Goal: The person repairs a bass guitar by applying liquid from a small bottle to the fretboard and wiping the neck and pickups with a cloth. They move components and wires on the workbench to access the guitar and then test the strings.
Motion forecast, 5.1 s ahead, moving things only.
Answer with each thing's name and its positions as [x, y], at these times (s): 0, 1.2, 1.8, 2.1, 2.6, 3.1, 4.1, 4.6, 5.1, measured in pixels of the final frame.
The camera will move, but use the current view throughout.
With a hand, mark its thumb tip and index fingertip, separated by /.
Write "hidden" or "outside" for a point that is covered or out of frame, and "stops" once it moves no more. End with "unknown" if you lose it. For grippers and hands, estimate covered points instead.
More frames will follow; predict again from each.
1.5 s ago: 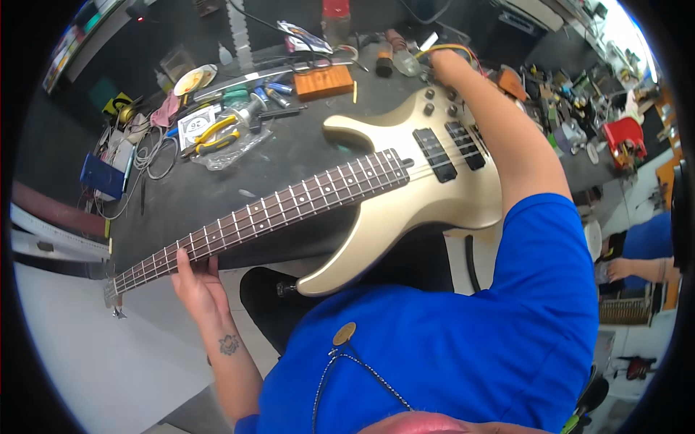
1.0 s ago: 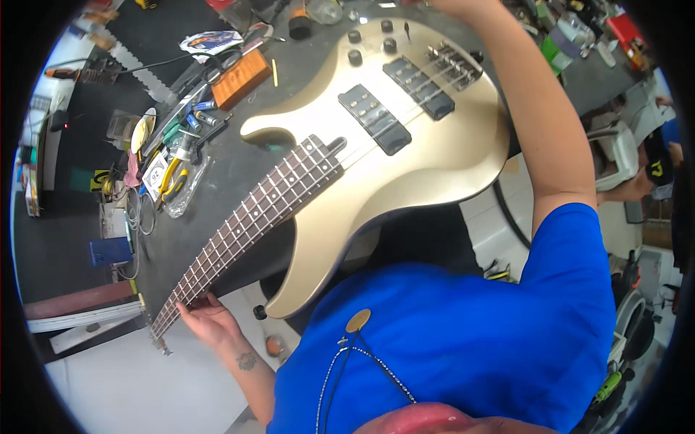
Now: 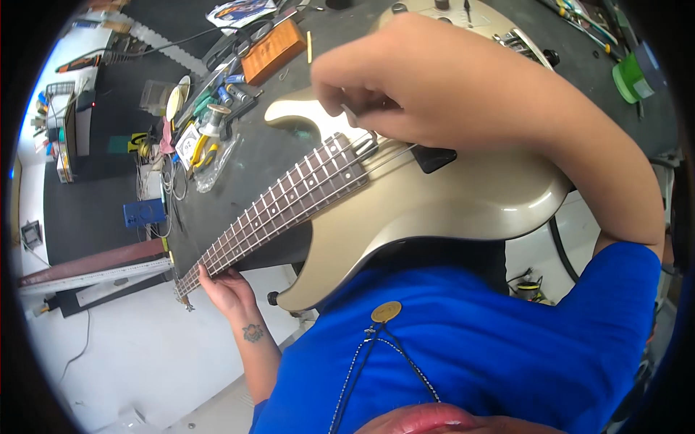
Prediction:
gold bass guitar: [347, 161] [328, 172] [327, 179] stops
small silver hex key: [351, 115] [360, 149] [373, 139] [374, 109] [375, 143] [387, 138] hidden hidden hidden
left hand: [198, 269]/[205, 255] [209, 264]/[215, 255] [230, 272]/[239, 278] [272, 252]/[256, 239] [272, 265]/[257, 251] [256, 268]/[243, 259] [249, 262]/[233, 220] unknown
right hand: [365, 121]/[348, 109] [390, 158]/[380, 153] [385, 132]/[392, 123] [376, 115]/[381, 99] [412, 142]/[393, 139] [407, 141]/[400, 132] [289, 216]/[299, 201] [311, 275]/[326, 249] [359, 279]/[375, 248]

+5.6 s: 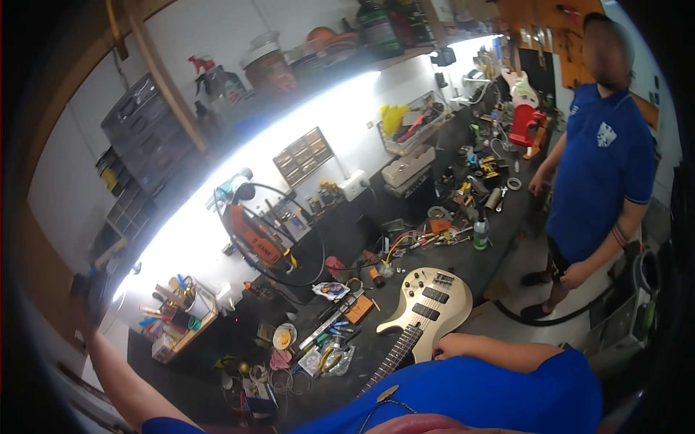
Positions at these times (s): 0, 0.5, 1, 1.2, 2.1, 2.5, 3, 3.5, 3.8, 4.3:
pale wooden block: hidden hidden hidden hidden hidden hidden [67, 308] [113, 357] [281, 332] [379, 333]
left hand: [82, 285]/[78, 271] [83, 278]/[80, 292] [77, 279]/[75, 294] [76, 279]/[74, 294] [68, 297]/[66, 312] [78, 299]/[75, 296] [54, 301]/[59, 302] [104, 371]/[98, 351] [305, 343]/[272, 323] [394, 345]/[367, 325]
right hand: [436, 360]/[434, 355] [435, 359]/[435, 354] [441, 362]/[441, 357] [440, 362]/[442, 358] [439, 360]/[440, 356] [443, 359]/[442, 353] [445, 359]/[446, 354] [440, 357]/[441, 353] [437, 350]/[441, 343] [386, 350]/[391, 321]

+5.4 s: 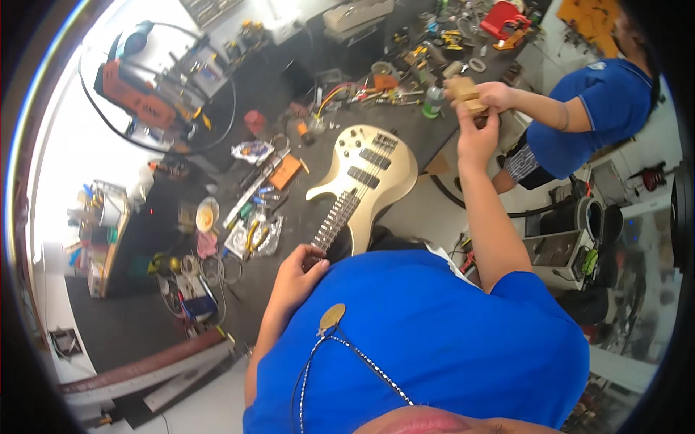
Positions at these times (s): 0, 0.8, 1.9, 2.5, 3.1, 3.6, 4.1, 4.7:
small silver hex key: hidden [335, 198] [319, 150] stops
slim grey and yellow screwdriver: hidden hidden [266, 200] [285, 164] hidden hidden hidden hidden
blue screwdriver with silver cap: hidden [261, 203] [261, 203] [261, 203] [261, 203] [261, 205] [279, 180] [255, 191]
left hand: [326, 264]/[320, 256] [332, 269]/[325, 265] [405, 268]/[400, 266] [387, 261]/[381, 255] [374, 249]/[366, 240] [371, 244]/[363, 234] [375, 255]/[366, 247] [377, 249]/[368, 240]
right hand: [461, 102]/[483, 97] [328, 189]/[325, 191] [284, 196]/[278, 188] [298, 148]/[296, 142] [290, 164]/[286, 161] [266, 204]/[258, 204] [283, 180]/[278, 173] [261, 191]/[258, 183]

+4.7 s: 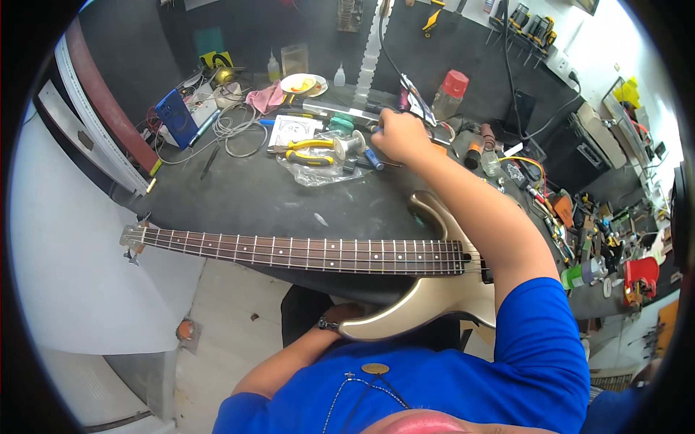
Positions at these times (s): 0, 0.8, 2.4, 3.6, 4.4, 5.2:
blue screwdriver with silver cap: [379, 123] [542, 197] [486, 238] [489, 215] [489, 232] [496, 264]
left hand: [376, 331]/[379, 312] [314, 350]/[313, 329] [345, 343]/[351, 309] [418, 284]/[416, 255] [425, 287]/[418, 256] [431, 288]/[423, 258]
right hand: [380, 132]/[387, 126] [550, 188]/[544, 169] [481, 253]/[479, 233] [487, 228]/[482, 206] [487, 243]/[485, 219] [489, 274]/[491, 256]

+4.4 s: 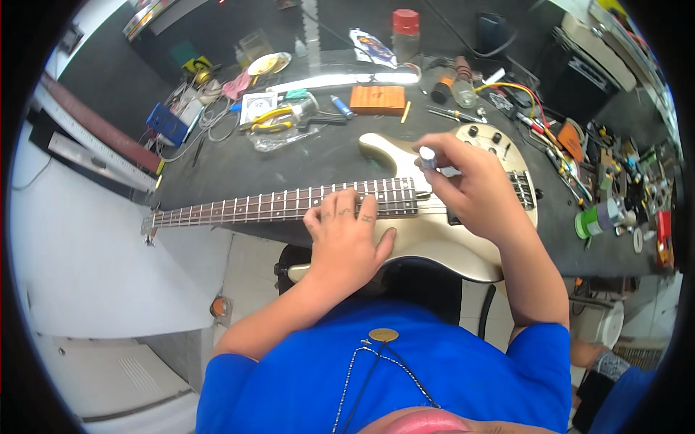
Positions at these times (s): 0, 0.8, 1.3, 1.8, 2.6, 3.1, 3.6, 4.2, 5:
blue screwdriver with silver cap: [428, 161] [445, 198] [415, 133] [537, 115] hidden hidden [482, 111] stops
left hand: [387, 233]/[370, 200] [393, 234]/[375, 201] [385, 235]/[368, 200] [370, 243]/[367, 199] [349, 248]/[364, 208] [336, 255]/[348, 221] [349, 240]/[358, 213] [321, 255]/[333, 226] [403, 312]/[404, 303]
right hand: [430, 175]/[422, 147] [440, 212]/[435, 189] [419, 148]/[413, 120] [543, 108]/[542, 101] [460, 124]/[461, 118] [447, 118]/[444, 111] [452, 120]/[459, 116] [533, 127]/[533, 125] [415, 291]/[402, 282]

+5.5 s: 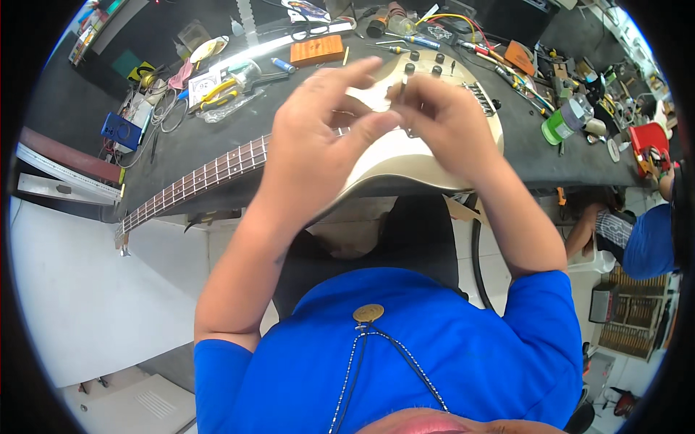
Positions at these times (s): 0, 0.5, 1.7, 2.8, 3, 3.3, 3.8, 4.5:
small dark metal hex key: [403, 90] [388, 101] [378, 116] [376, 103] [374, 103] [378, 97] [382, 101] [386, 102]
left hand: [385, 122]/[374, 91] [349, 167]/[329, 136] [351, 166]/[327, 130] [345, 114]/[339, 105] [348, 114]/[344, 106] stops
right hand: [392, 112]/[394, 101] [385, 91]/[388, 91] [379, 107]/[378, 104] [376, 96]/[379, 84] [378, 97]/[381, 86] [374, 96]/[381, 85] [378, 100]/[386, 90] [380, 101]/[388, 91]

